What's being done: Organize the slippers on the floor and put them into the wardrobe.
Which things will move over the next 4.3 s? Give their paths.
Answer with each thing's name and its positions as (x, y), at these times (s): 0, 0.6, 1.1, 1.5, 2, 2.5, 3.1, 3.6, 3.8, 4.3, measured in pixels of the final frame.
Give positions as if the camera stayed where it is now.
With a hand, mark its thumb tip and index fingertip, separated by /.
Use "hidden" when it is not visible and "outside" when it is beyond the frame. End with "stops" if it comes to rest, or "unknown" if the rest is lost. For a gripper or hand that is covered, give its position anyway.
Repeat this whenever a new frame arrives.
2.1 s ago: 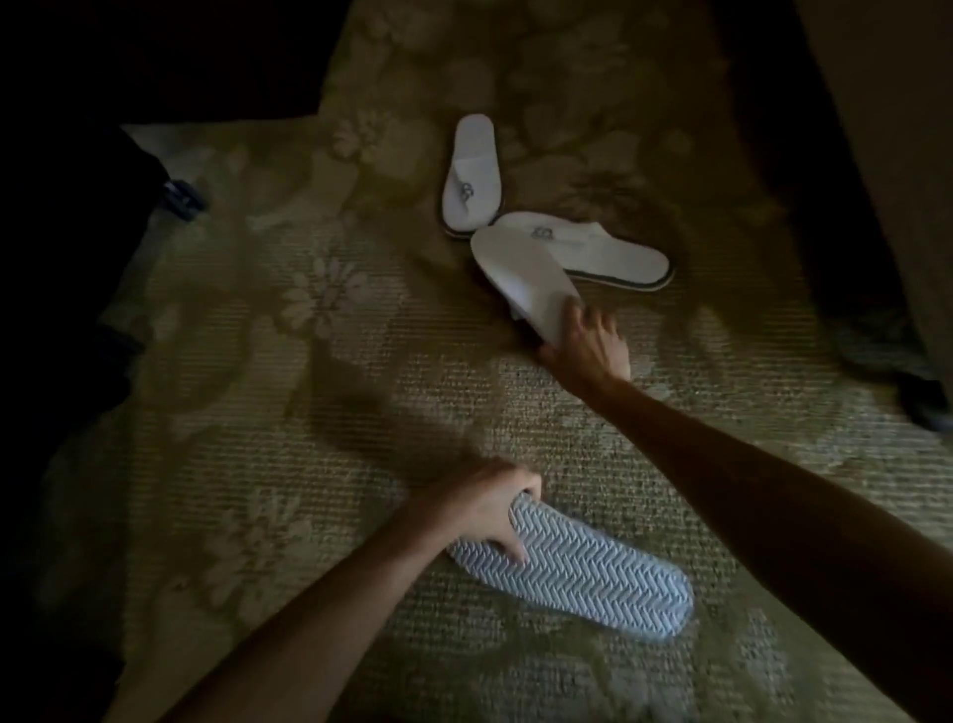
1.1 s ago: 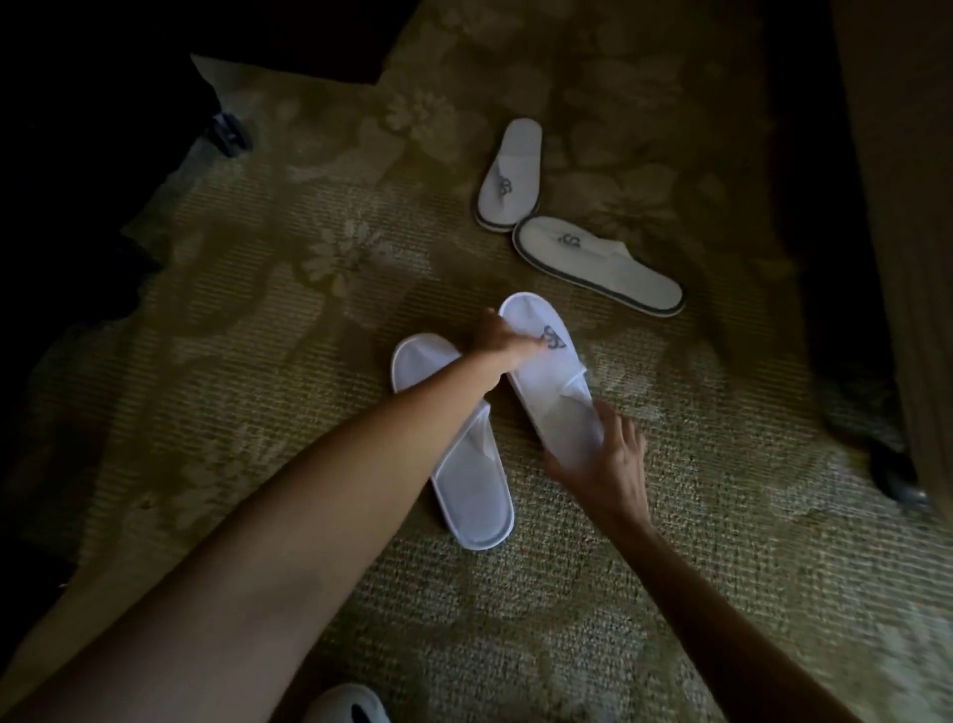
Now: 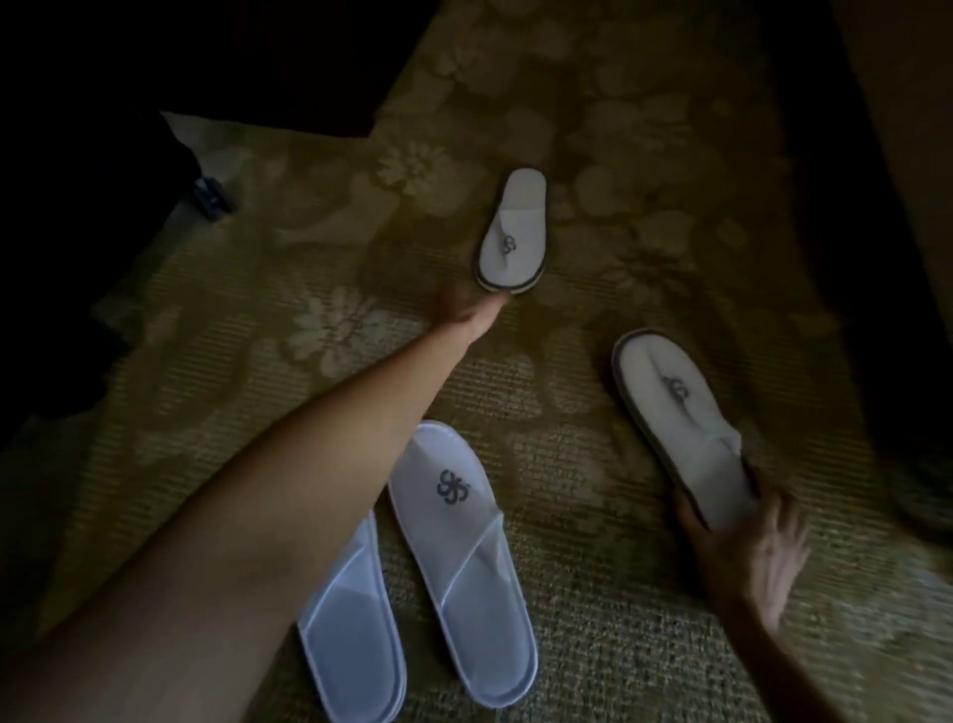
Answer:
white slipper with white trim: (345, 611) (345, 611) (345, 611) (345, 611) (345, 611) (365, 699) outside hidden hidden hidden
white slipper with white trim: (465, 564) (465, 564) (465, 564) (465, 564) (465, 564) (501, 688) outside hidden hidden hidden
white slipper with gray trim: (514, 231) (529, 243) (570, 511) (559, 533) (405, 563) (324, 567) outside hidden hidden hidden
white slipper with gray trim: (689, 435) (700, 436) (780, 484) (717, 492) (552, 528) (447, 546) (215, 598) hidden hidden hidden
left hand: (515, 290)/(464, 282) (504, 273)/(488, 264) (541, 395)/(529, 401) (604, 517)/(519, 424) (432, 508)/(370, 466) (355, 585)/(299, 580) outside unknown
right hand: (676, 505)/(756, 474) (685, 497)/(767, 485) (747, 545)/(843, 526) (679, 568)/(776, 532) (567, 541)/(582, 564) (447, 567)/(508, 533) (143, 617)/(278, 601) unknown

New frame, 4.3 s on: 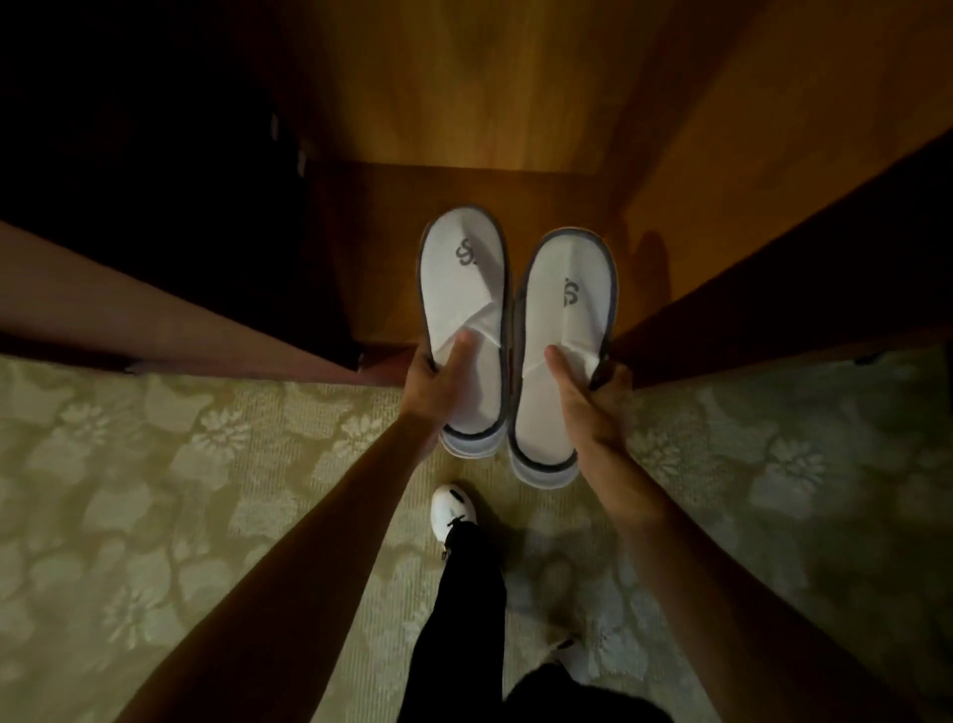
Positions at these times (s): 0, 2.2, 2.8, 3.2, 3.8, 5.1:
white slipper with white trim: (471, 447) (506, 226) stops
white slipper with white trim: (543, 477) (546, 243) stops
white slipper with gray trim: (465, 323) (414, 232) (404, 235) (404, 235) (404, 235) hidden
white slipper with gray trim: (561, 350) (462, 234) (444, 235) stops
dark wooden sliding wardrobe door (outer panel): (127, 313) (127, 313) (127, 313) (127, 313) outside outside
left hand: (470, 339)/(463, 339) (411, 230)/(390, 239) (408, 233)/(388, 225) (282, 107)/(271, 107) unknown
right hand: (550, 346)/(587, 358) (463, 229)/(479, 233) (450, 227)/(473, 226) (347, 128)/(392, 133) unknown

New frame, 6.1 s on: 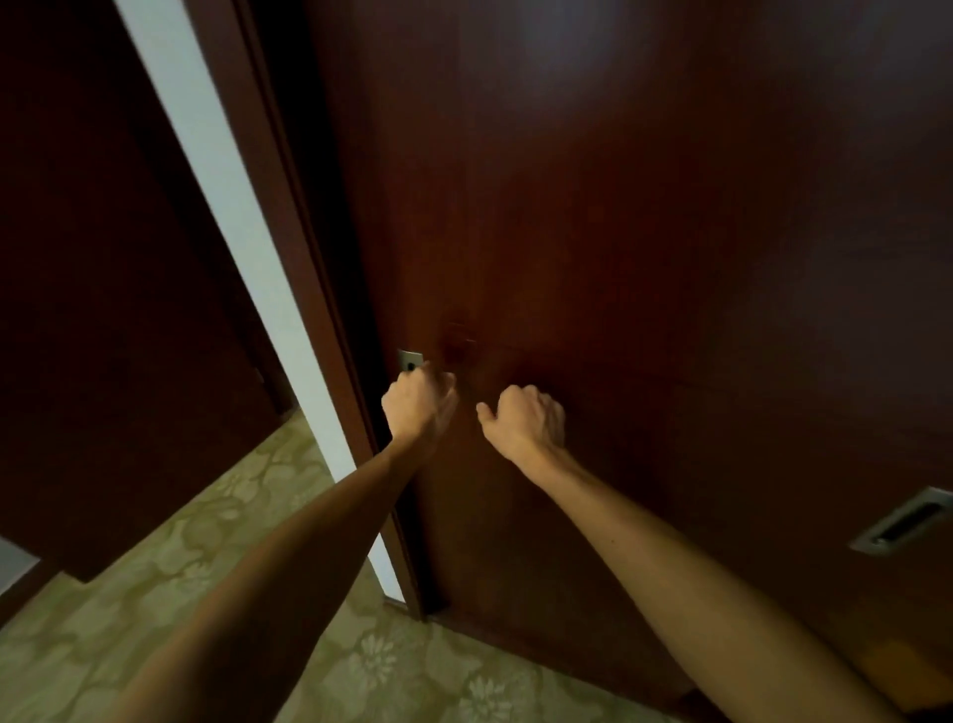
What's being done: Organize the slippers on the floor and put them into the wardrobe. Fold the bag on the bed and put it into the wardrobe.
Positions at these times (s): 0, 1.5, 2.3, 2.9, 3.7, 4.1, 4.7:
dark wooden sliding wardrobe door (outer panel): (685, 402) (792, 431) outside outside outside outside hidden
dark wooden sliding wardrobe door (inner panel): (410, 321) (533, 360) (673, 383) (719, 393) (716, 411) (716, 411) hidden
left hand: (447, 370)/(439, 387) (517, 399)/(497, 405) (661, 434)/(614, 439) (711, 448)/(668, 454) (673, 524)/(658, 534) (665, 700)/(657, 706) outside
right hand: (482, 400)/(504, 416) (566, 409)/(584, 455) (716, 444)/(743, 502) (781, 461)/(815, 521) (766, 513)/(763, 562) outside outside

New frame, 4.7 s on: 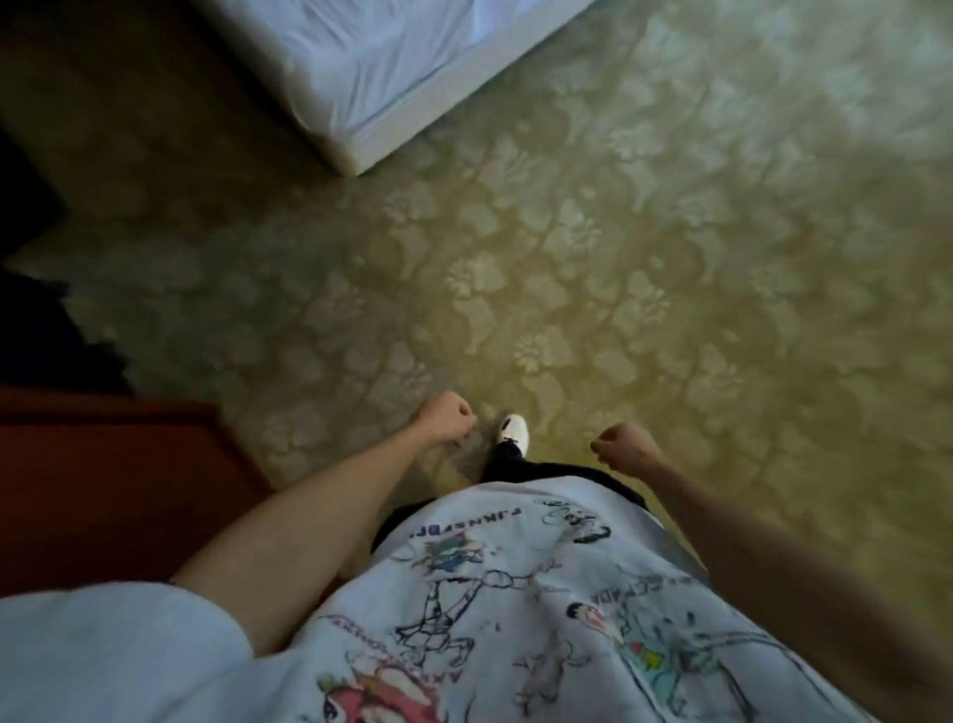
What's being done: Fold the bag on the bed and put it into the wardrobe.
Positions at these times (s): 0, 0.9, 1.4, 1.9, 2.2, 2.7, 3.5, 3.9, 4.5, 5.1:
left hand: (468, 421)/(469, 438) (520, 126)/(527, 131) outside outside outside outside outside outside outside outside
right hand: (596, 447)/(608, 463) (655, 67)/(651, 80) outside outside outside outside outside outside outside outside

